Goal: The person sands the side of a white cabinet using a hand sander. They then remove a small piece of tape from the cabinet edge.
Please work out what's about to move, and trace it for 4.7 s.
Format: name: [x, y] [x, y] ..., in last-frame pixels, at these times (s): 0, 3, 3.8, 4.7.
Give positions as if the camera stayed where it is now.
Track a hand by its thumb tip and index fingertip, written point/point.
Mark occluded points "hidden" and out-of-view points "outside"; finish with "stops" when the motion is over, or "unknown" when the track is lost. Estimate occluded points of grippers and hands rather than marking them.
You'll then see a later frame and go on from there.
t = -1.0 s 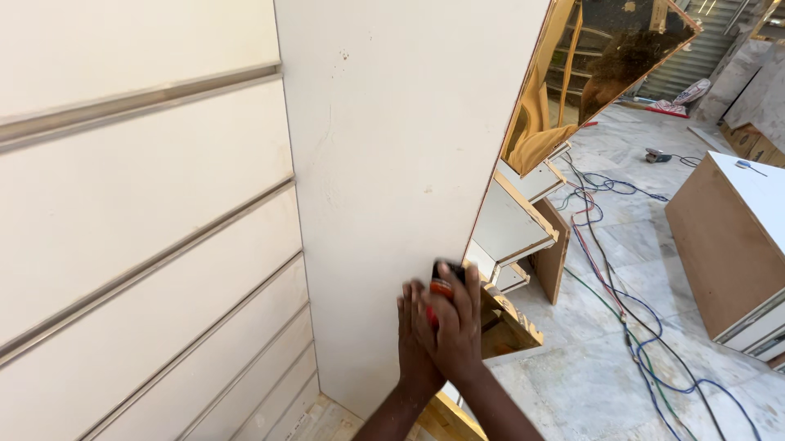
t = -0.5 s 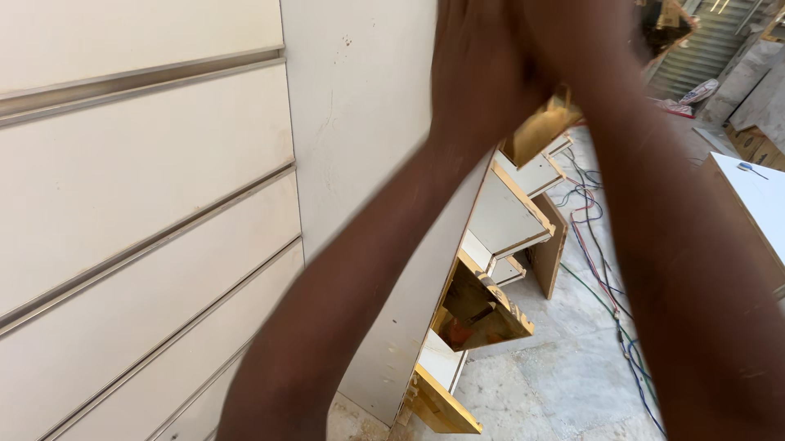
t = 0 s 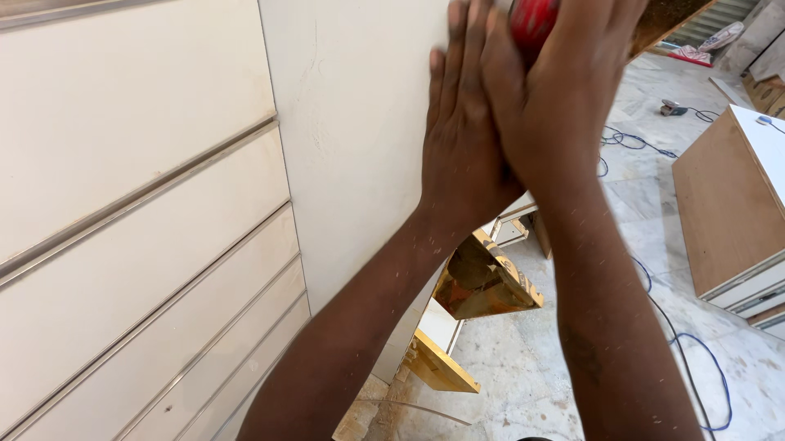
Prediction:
red and black hand plane (sander): [534, 18] outside hidden hidden
left hand: [555, 118]/[479, 24] outside outside outside

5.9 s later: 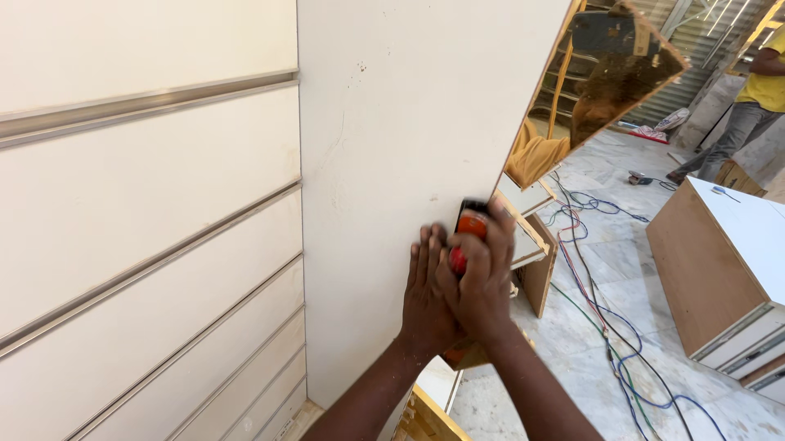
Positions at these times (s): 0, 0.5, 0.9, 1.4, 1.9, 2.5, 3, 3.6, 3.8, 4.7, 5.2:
red and black hand plane (sander): [467, 235] [543, 2] [519, 108] [493, 190] [503, 91] [435, 295] [463, 223] [428, 325] [483, 185] [449, 277] [490, 163]
left hand: [482, 291]/[439, 241] [586, 101]/[533, 7] [523, 200]/[480, 133] [501, 264]/[464, 202] [523, 178]/[470, 101] [450, 327]/[420, 289] [465, 278]/[435, 237] [441, 353]/[414, 321] [490, 252]/[449, 193] [461, 319]/[430, 278] [493, 219]/[460, 170]

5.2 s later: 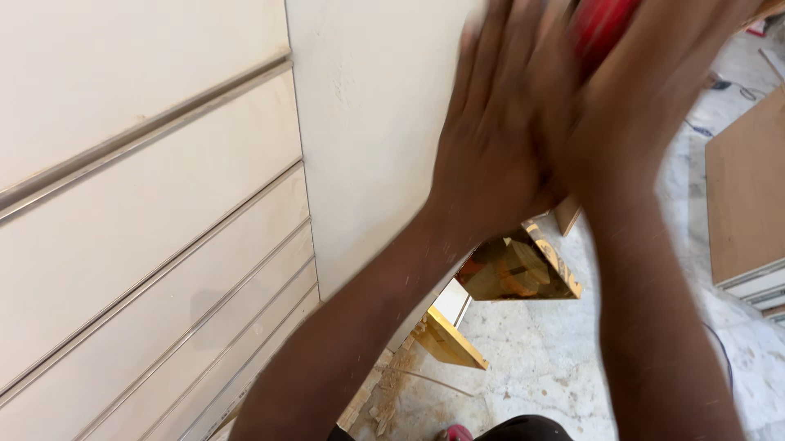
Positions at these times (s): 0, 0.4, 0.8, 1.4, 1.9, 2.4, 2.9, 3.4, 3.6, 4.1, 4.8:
red and black hand plane (sander): [604, 27] [428, 285] [461, 386] [398, 378] [349, 399] hidden hidden hidden hidden hidden hidden
scraps of white masking tape: hidden hidden hidden hidden hidden hidden [398, 374] [410, 348] [421, 357] [429, 357] [438, 366]
left hand: [580, 134]/[541, 42] [445, 326]/[415, 287] [448, 426]/[439, 381] [396, 371]/[391, 351] [358, 342]/[354, 332] [366, 331]/[362, 315] [389, 326]/[385, 313] [398, 320]/[395, 321] [402, 331]/[399, 333] [419, 345]/[416, 349] [394, 339]/[385, 334]
right hand: [537, 52]/[598, 14] [417, 299]/[423, 295] [472, 363]/[481, 356] [400, 404]/[406, 362] [338, 411]/[346, 399] [318, 403]/[329, 399] [392, 382]/[395, 370] [412, 350]/[411, 345] [422, 347]/[418, 347] [428, 330]/[421, 345] [441, 363]/[433, 358]

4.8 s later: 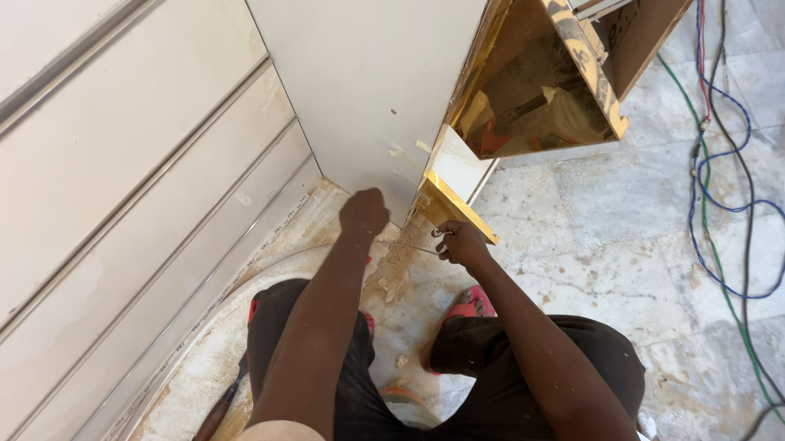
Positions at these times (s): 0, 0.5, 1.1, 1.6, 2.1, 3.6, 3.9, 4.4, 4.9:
scraps of white masking tape: [440, 240] [441, 209] [428, 206] [431, 210] [419, 218] [430, 228] [431, 217] [449, 231] [427, 231]
left hand: [391, 212]/[382, 207] [393, 196]/[390, 199] [396, 194]/[397, 196] [403, 205]/[401, 203] [418, 225]/[418, 226] [392, 210]/[390, 212] [414, 228]/[415, 233] [438, 258]/[437, 256] [395, 213]/[396, 216]
right hand: [444, 238]/[436, 233] [439, 217]/[441, 209] [430, 213]/[430, 206] [429, 216]/[431, 212] [417, 212]/[421, 224] [432, 232]/[430, 225] [434, 226]/[433, 224] [452, 234]/[451, 231] [425, 234]/[430, 229]

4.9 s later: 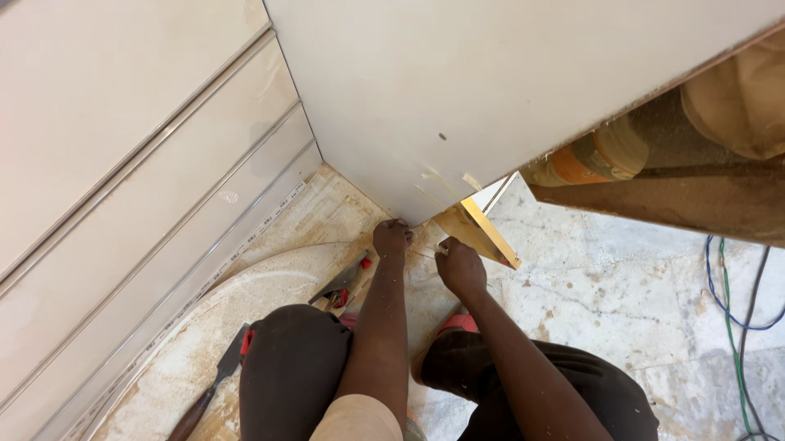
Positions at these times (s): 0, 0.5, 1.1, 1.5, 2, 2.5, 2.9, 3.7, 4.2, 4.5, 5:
scraps of white masking tape: [440, 249] [439, 247] [445, 247] [444, 248] [453, 242] [440, 239] [500, 291] [496, 251] [564, 288] [519, 276] hidden
left hand: [402, 216]/[403, 218] [408, 226]/[410, 233] [415, 237]/[402, 228] [419, 230]/[417, 233] [442, 249]/[442, 251] [463, 285]/[442, 269] [520, 325]/[486, 311] [515, 284]/[488, 232] [556, 318]/[558, 286] [516, 279]/[520, 259] [473, 279]/[512, 230]
right hand: [438, 253]/[443, 246] [437, 253]/[443, 247] [443, 254]/[450, 249] [444, 253]/[448, 248] [454, 247]/[459, 240] [460, 256]/[469, 247] [514, 285]/[521, 277] [519, 284]/[508, 265] [547, 268]/[534, 253] [558, 259]/[527, 254] [502, 353]/[507, 269]

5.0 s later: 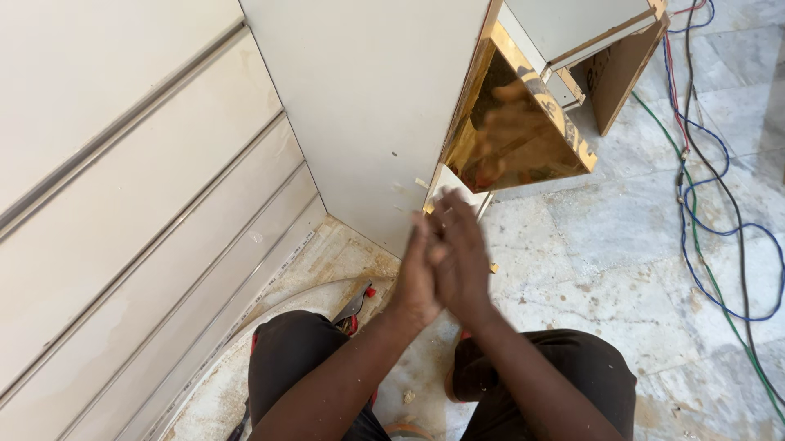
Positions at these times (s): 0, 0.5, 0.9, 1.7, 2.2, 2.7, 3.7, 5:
left hand: [414, 220]/[448, 203] [402, 220]/[454, 196] [404, 230]/[440, 201] [395, 213]/[386, 202] [395, 215]/[389, 211] [403, 221]/[398, 221] [428, 226]/[417, 217] [413, 216]/[401, 202]
right hand: [429, 249]/[430, 208] [418, 276]/[430, 199] [409, 279]/[420, 200] [433, 224]/[428, 218] [441, 229]/[433, 228] [443, 230]/[436, 229] [454, 202]/[448, 204] [469, 191]/[459, 185]

